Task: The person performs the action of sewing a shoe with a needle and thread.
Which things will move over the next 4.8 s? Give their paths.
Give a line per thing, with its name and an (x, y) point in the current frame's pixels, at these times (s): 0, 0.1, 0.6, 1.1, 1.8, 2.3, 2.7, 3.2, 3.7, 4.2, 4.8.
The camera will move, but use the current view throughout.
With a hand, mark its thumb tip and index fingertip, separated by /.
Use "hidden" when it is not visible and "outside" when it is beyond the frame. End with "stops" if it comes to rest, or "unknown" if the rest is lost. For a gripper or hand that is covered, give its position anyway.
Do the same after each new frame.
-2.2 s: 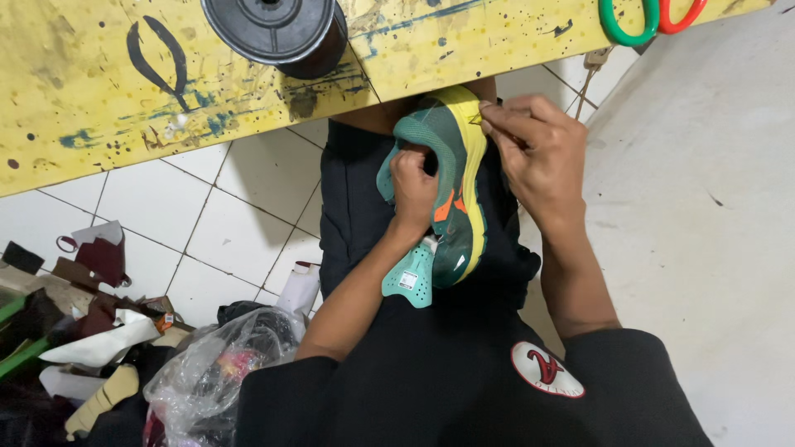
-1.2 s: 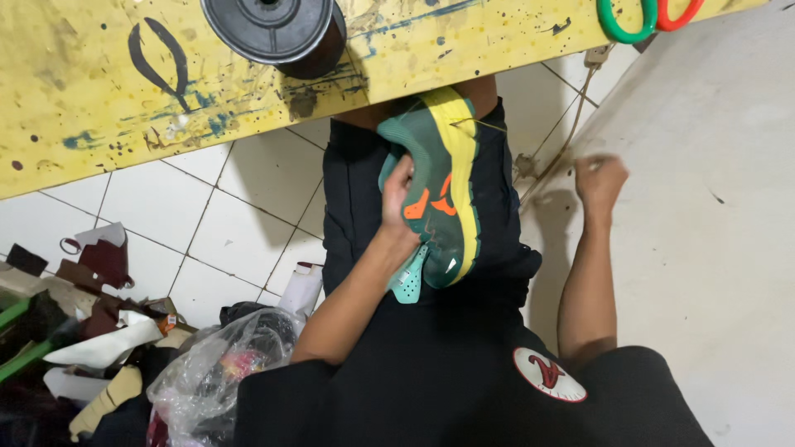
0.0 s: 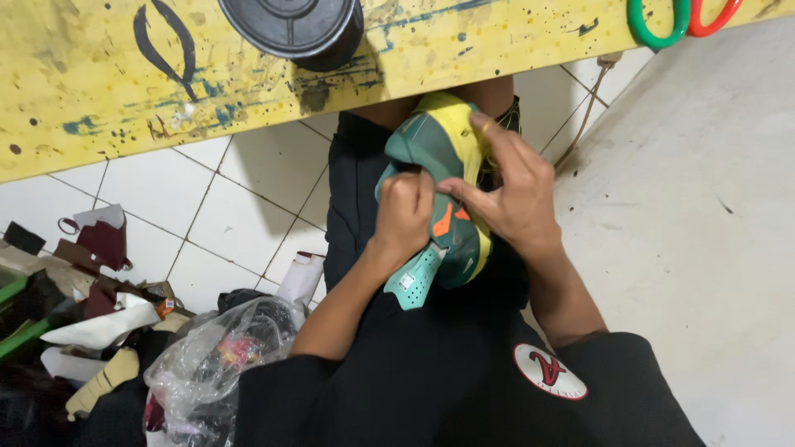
green and yellow sneaker: (447, 186) (445, 187) (438, 188) (426, 189) (424, 191) (424, 189) (421, 190) (419, 192) (422, 195) (430, 203) (453, 197)
stitching awl needle: hidden hidden hidden hidden (481, 160) (475, 173) (469, 185) (467, 186) (456, 180) hidden hidden
yellow thread: (513, 119) (513, 119) (497, 126) (493, 129) (497, 127) (497, 127) (497, 127) (497, 127) (497, 127) hidden hidden
left hand: (428, 170)/(421, 209) (418, 169)/(412, 214) (410, 174)/(409, 191) (402, 170)/(419, 157) (390, 173)/(395, 196) (411, 161)/(410, 160) (410, 166)/(410, 158) (411, 171)/(410, 165) (414, 174)/(413, 178) (431, 171)/(382, 204) (430, 184)/(418, 193)
right hand: (433, 185)/(471, 122) (440, 182)/(477, 149) (426, 177)/(469, 181) (410, 179)/(449, 184) (455, 183)/(464, 135) (558, 127)/(549, 96) (444, 168)/(433, 157) (443, 167)/(429, 162) (448, 176)/(437, 167) (463, 151)/(486, 162) (520, 141)/(512, 138)

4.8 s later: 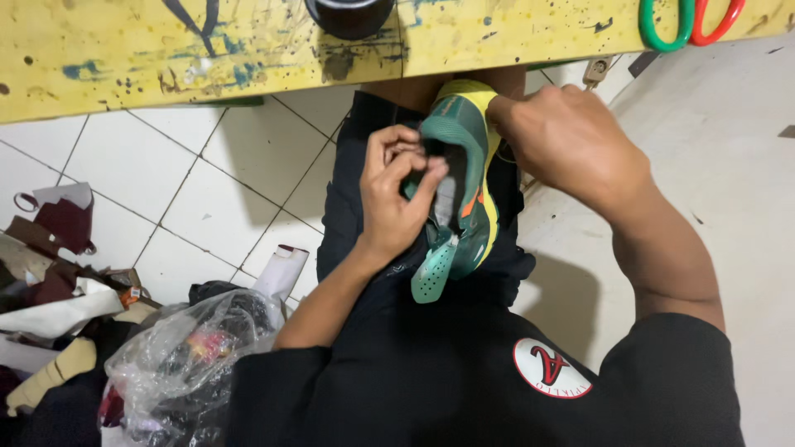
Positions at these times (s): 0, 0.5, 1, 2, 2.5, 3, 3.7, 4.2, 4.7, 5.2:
stitching awl needle: hidden hidden hidden hidden (542, 140) (542, 131) (513, 118) (517, 126) (529, 123) (541, 120)
yellow thread: hidden hidden hidden hidden (517, 134) (522, 122) (515, 142) (510, 155) (513, 143) (516, 132)
left hand: (443, 164)/(430, 173) (460, 145)/(460, 126) (462, 138)/(461, 142) (452, 141)/(452, 139) (450, 139)/(453, 146) (451, 142)/(462, 132) (457, 137)/(434, 162) (452, 146)/(442, 163) (452, 143)/(453, 154) (455, 144)/(461, 141)
right hand: (530, 130)/(522, 127) (501, 126)/(506, 119) (502, 122)/(512, 123) (516, 125)/(517, 131) (522, 136)/(511, 116) (513, 123)/(505, 114) (504, 116)/(504, 125) (508, 122)/(512, 120) (506, 128)/(510, 130) (532, 115)/(546, 107)

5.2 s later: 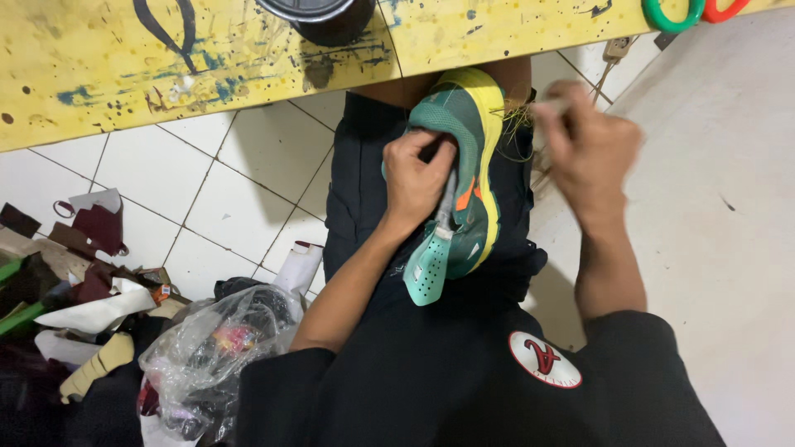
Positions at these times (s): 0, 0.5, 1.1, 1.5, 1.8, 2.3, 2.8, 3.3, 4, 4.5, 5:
green and yellow sneaker: (465, 173) (464, 174) (461, 172) (462, 173) (463, 173) (464, 172) (462, 172) (434, 185) (445, 178) (437, 178) (433, 176)
stitching awl needle: (542, 112) (527, 158) (507, 158) (520, 156) (530, 142) (536, 147) hidden hidden hidden hidden hidden
yellow thread: (514, 127) hidden hidden hidden hidden (528, 108) (521, 115) (512, 122) (508, 126) stops
left hand: (452, 142)/(459, 138) (447, 151)/(439, 170) (443, 151)/(426, 175) (442, 148)/(424, 177) (445, 149)/(427, 177) (446, 148)/(439, 163) (442, 144)/(428, 174) (403, 181)/(372, 209) (416, 163)/(396, 196) (404, 158)/(395, 190) (289, 179)/(296, 200)
right hand: (531, 108)/(547, 97) (546, 109)/(539, 115) (520, 126)/(514, 131) (518, 134)/(512, 130) (512, 171)/(514, 129) (496, 149)/(485, 153) (519, 145)/(514, 128) (483, 154)/(464, 136) (591, 198)/(593, 204) (427, 161)/(462, 92) (431, 147)/(493, 164)

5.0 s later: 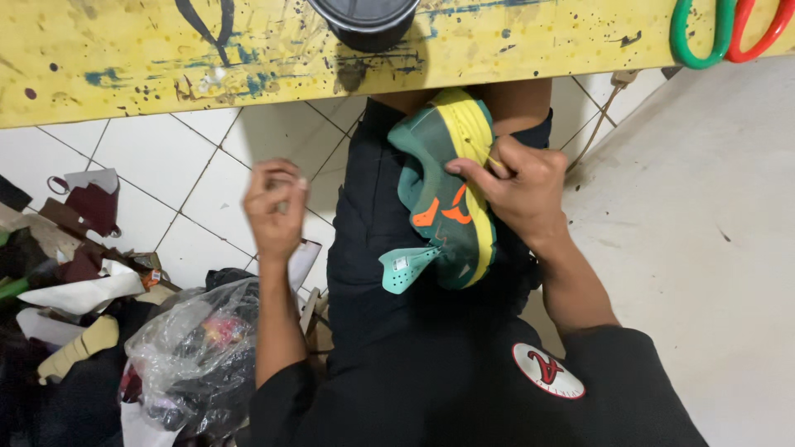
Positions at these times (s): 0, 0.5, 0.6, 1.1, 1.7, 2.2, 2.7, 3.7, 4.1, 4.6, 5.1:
stitching awl needle: hidden hidden hidden hidden hidden hidden hidden (507, 189) (507, 188) (490, 163) (513, 153)
left hand: (303, 178)/(308, 200) (397, 174)/(405, 160) (421, 169)/(418, 154) (381, 185)/(385, 219) (435, 168)/(452, 151) (422, 168)/(420, 187) (452, 173)/(445, 169) (444, 174)/(438, 176) (449, 170)/(440, 178) (444, 165)/(421, 193) (439, 177)/(436, 185)
right hand: (450, 160)/(510, 182) (447, 184)/(450, 141) (446, 183)/(469, 122) (450, 178)/(482, 166) (448, 177)/(477, 183) (454, 175)/(481, 174) (503, 173)/(499, 173) (482, 170)/(472, 160) (483, 171)/(472, 162) (481, 159)/(498, 173) (499, 156)/(509, 157)

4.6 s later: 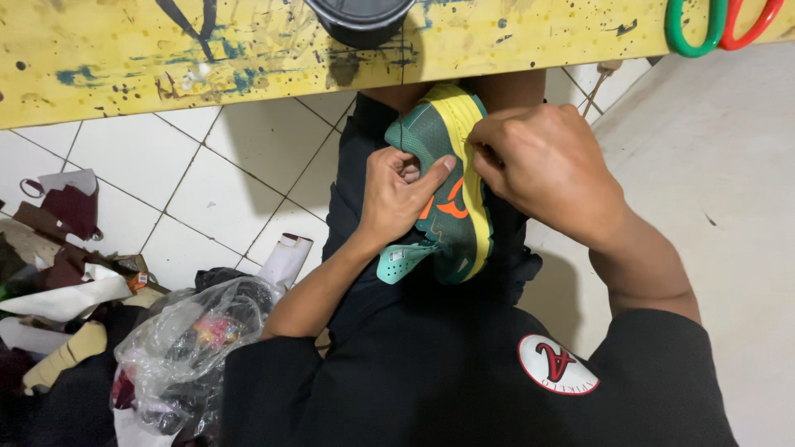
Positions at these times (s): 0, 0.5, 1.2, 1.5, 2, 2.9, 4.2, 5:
green and yellow sneaker: (447, 183) (457, 182) (457, 185) (462, 184) (466, 183) (460, 179) stops
stitching awl needle: (487, 154) (509, 143) hidden hidden hidden (543, 181) (521, 148) hidden
left hand: (439, 156)/(417, 186) (435, 169)/(431, 177) (430, 154)/(435, 166) (442, 156)/(439, 171) (452, 158)/(455, 173) (457, 156)/(449, 165) (457, 160)/(452, 171) (447, 166)/(440, 178)
right hand: (478, 149)/(495, 163) (495, 147)/(505, 147) (489, 150)/(504, 148) (496, 148)/(509, 148) (518, 145)/(512, 150) (491, 177)/(512, 163) (509, 131)/(533, 88) (584, 174)/(593, 157)

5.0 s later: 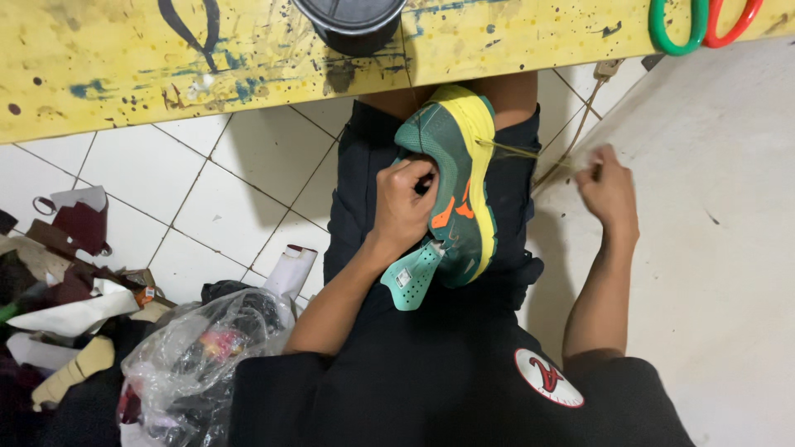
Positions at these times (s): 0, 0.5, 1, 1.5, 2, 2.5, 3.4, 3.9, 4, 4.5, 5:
large black thread spool: (352, 19) (352, 19) (352, 19) (352, 19) (352, 19) (344, 107) (97, 109) (175, 11) stops
yellow thread: (519, 151) (511, 155) (503, 156) (494, 157) (494, 160) (504, 148) (503, 150) (503, 147) (501, 149) hidden hidden
left hand: (442, 170)/(436, 183) (440, 171)/(434, 192) (397, 202)/(374, 235) (242, 170)/(265, 186) (439, 148)/(448, 147) (163, 162)/(105, 139) (175, 124)/(54, 195) (252, 106)/(177, 141) (423, 165)/(428, 148) (431, 171)/(426, 156) (379, 201)/(391, 208)
right hand: (581, 177)/(589, 160) (549, 140)/(555, 113) (443, 181)/(492, 200) (463, 163)/(507, 192) (465, 162)/(506, 191) (484, 156)/(522, 185) (482, 158)/(518, 185) (484, 156)/(520, 183) (479, 159)/(509, 187) (455, 193)/(510, 200) (439, 180)/(497, 206)

